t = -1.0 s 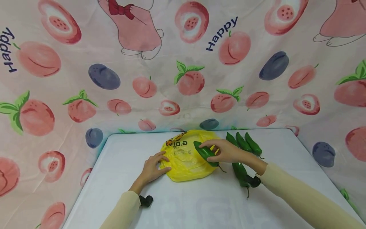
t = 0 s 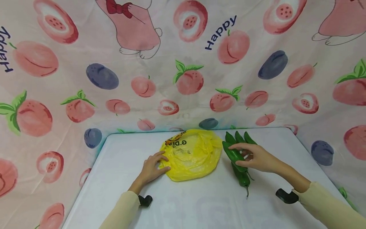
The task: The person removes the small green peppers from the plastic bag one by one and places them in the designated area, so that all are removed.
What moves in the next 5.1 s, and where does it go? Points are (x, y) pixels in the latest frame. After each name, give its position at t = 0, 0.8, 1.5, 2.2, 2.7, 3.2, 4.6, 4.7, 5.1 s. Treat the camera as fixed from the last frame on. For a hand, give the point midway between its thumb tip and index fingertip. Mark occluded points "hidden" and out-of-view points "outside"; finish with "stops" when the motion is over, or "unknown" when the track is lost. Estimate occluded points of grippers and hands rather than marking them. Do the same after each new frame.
small green pepper: (235, 157) (252, 162) (253, 164) (252, 167) stops
right hand: (232, 156) (249, 158) (251, 159) (251, 162) (250, 163) stops

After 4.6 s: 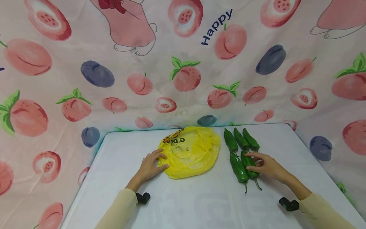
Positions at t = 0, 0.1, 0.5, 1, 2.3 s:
left hand: (169, 162) (169, 162) (168, 161) (164, 158) (154, 157)
right hand: (246, 161) (246, 162) (246, 161) (247, 160) (247, 149)

